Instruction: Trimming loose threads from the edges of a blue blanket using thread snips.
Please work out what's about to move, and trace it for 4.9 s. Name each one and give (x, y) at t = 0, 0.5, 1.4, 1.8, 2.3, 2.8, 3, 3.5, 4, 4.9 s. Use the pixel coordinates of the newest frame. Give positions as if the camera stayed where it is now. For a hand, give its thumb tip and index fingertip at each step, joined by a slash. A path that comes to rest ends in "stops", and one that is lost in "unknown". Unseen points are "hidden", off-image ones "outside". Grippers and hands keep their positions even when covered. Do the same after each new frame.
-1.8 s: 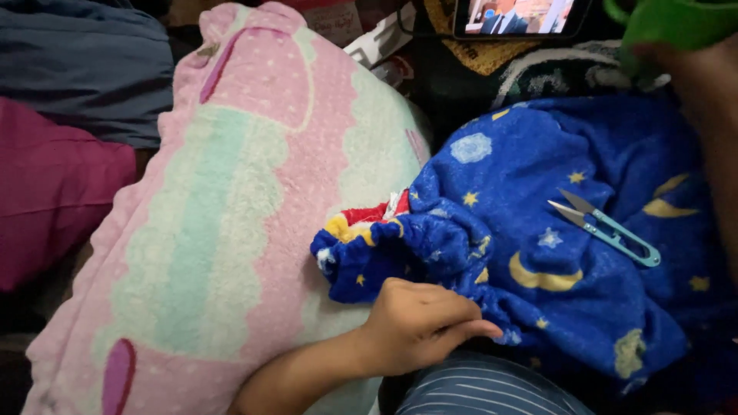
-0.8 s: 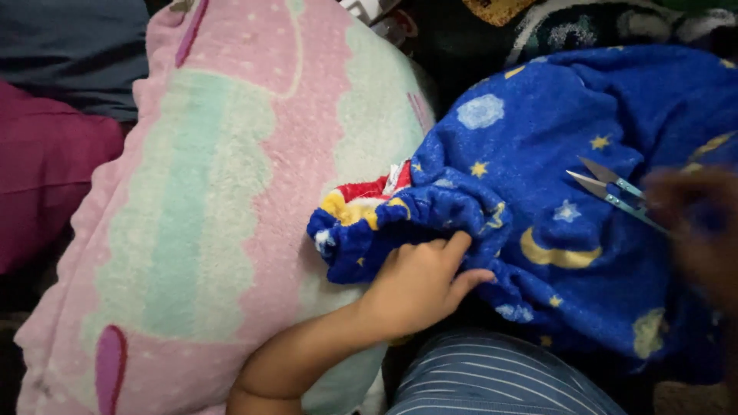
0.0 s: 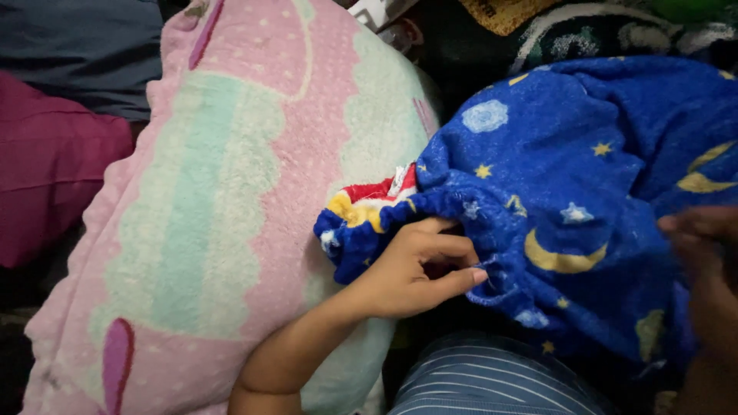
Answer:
light blue thread snips: (593, 266) (548, 347) (533, 329) (526, 321) (530, 327) (527, 321) (524, 321) (514, 320) (519, 319) (577, 324)
left hand: (483, 275)/(473, 280) (495, 288)/(481, 286) (500, 298)/(494, 289) (500, 298)/(495, 290) (495, 296)/(491, 292) (499, 300)/(494, 296) (498, 299)/(492, 298) (501, 283)/(491, 280) (498, 270)/(490, 273) (497, 280)/(487, 279)
right hand: (682, 229)/(679, 225) (575, 314)/(513, 351) (532, 302)/(509, 337) (529, 302)/(510, 333) (530, 300)/(507, 335) (531, 302)/(510, 334) (531, 300)/(511, 333) (518, 303)/(502, 330) (524, 293)/(506, 328) (540, 327)/(543, 301)

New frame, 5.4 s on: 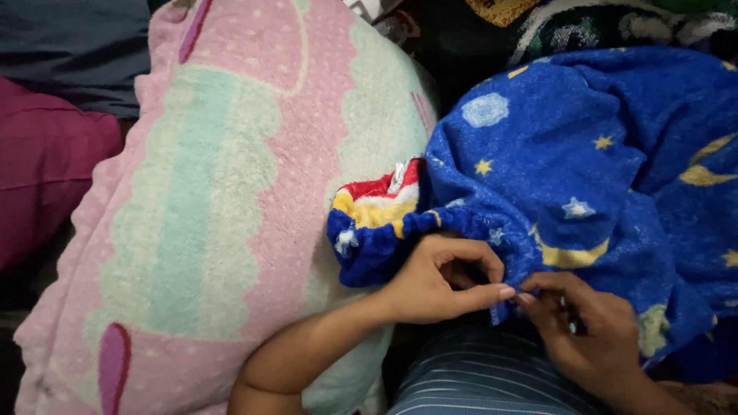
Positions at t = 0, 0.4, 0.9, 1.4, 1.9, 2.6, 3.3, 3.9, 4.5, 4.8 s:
light blue thread snips: (571, 322) (600, 327) (543, 329) (529, 319) (534, 318) stops
left hand: (513, 292)/(498, 288) (507, 281)/(503, 278) (505, 277)/(503, 277) (505, 279)/(504, 276) (504, 280)/(502, 278) (504, 282)/(501, 279) (502, 282)/(502, 280) (504, 287)/(502, 284) stops
right hand: (525, 298)/(529, 289) (603, 296)/(552, 312) (541, 297)/(505, 330) (524, 296)/(512, 327) (533, 287)/(513, 322) (529, 290)/(508, 326) (536, 288)/(514, 320) (534, 289)/(517, 325) stops

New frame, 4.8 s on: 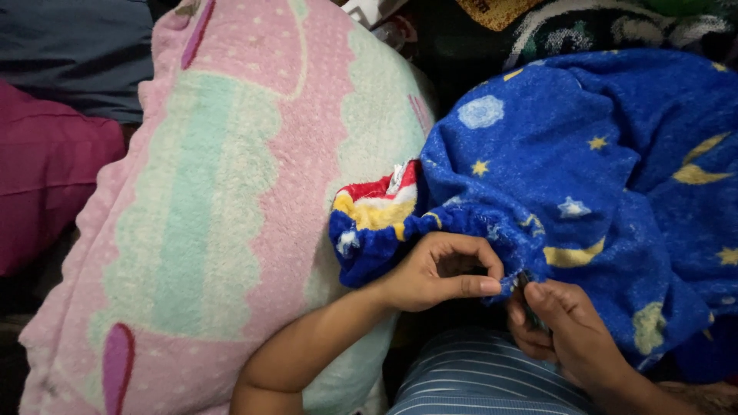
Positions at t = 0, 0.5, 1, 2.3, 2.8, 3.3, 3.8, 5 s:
light blue thread snips: (533, 316) (536, 317) (535, 318) (515, 310) (515, 306) (532, 328) stops
left hand: (497, 287)/(496, 284) (496, 289)/(497, 286) (496, 291)/(496, 289) (502, 270)/(501, 265) (500, 268)/(491, 270) (497, 280)/(492, 273) (500, 284)/(496, 277) (502, 288)/(498, 281)
right hand: (530, 286)/(516, 325) (533, 289)/(515, 329) (533, 288)/(518, 329) (517, 300)/(498, 323) (516, 313)/(497, 330) (535, 303)/(498, 332) (524, 300)/(502, 332) (523, 300)/(510, 338)

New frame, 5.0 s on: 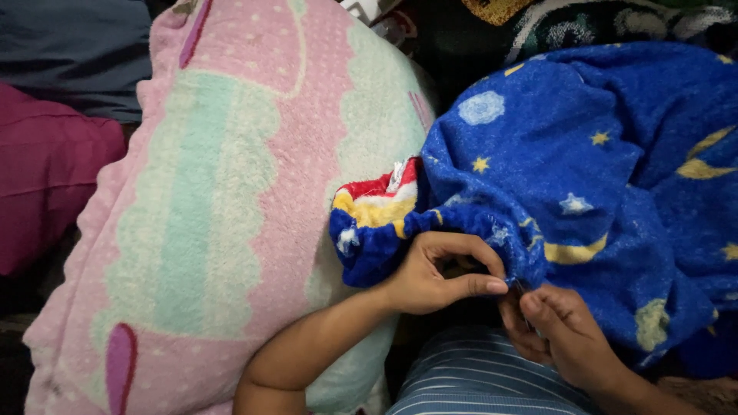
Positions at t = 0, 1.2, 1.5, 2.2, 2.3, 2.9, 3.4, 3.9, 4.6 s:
right hand: (524, 297)/(512, 336) (525, 293)/(508, 326) (523, 292)/(509, 327) (525, 294)/(509, 327) (524, 292)/(511, 327) (528, 295)/(518, 333) (525, 290)/(516, 329) (528, 291)/(518, 331) (533, 285)/(517, 321)

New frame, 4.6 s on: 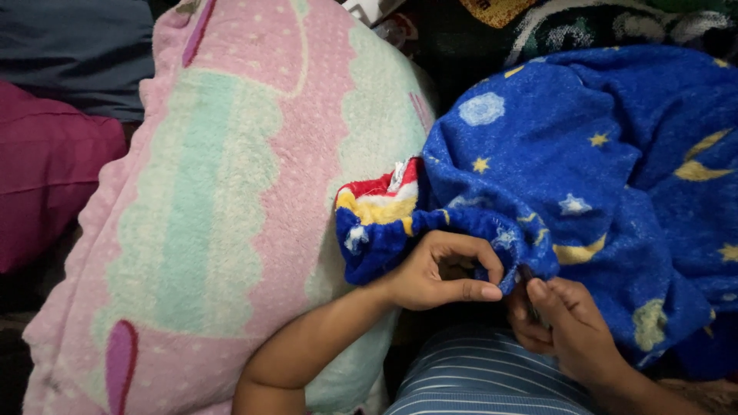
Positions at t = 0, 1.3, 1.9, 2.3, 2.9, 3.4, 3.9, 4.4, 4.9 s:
light blue thread snips: (532, 309) (558, 316) (555, 327) (516, 318) (547, 321) (529, 306) (518, 298) stops
left hand: (500, 294)/(497, 288) (497, 292)/(492, 286) (481, 252)/(480, 267) (495, 268)/(483, 264) (500, 268)/(497, 265) (500, 270)/(498, 266) (500, 275)/(498, 270) (500, 275)/(497, 269) (501, 279)/(499, 274)
right hand: (533, 285)/(517, 321) (504, 326)/(530, 299) (528, 287)/(535, 288) (514, 302)/(498, 287) (562, 293)/(497, 307) (531, 288)/(496, 311) (521, 287)/(502, 313) stops

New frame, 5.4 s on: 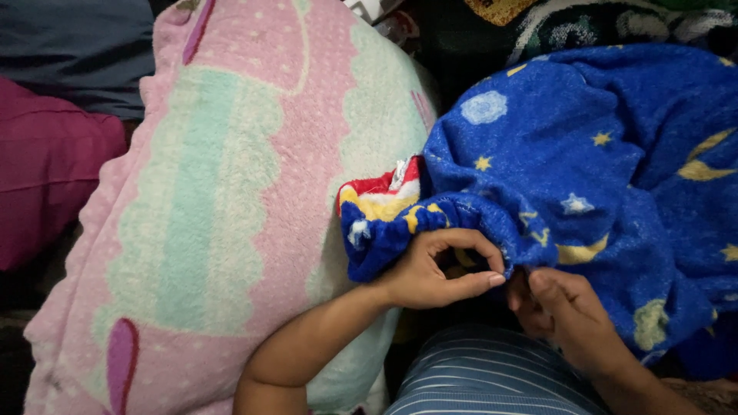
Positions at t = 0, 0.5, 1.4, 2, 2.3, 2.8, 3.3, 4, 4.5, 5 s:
left hand: (501, 277)/(499, 272) (500, 280)/(499, 275) (499, 281)/(497, 277) (500, 286)/(500, 282) (501, 285)/(499, 281) (500, 288)/(498, 282) (501, 291)/(500, 285) (498, 289)/(496, 283) (499, 292)/(498, 286) (502, 292)/(499, 288)
right hand: (534, 275)/(511, 310) (525, 284)/(508, 319) (533, 280)/(516, 317) stops

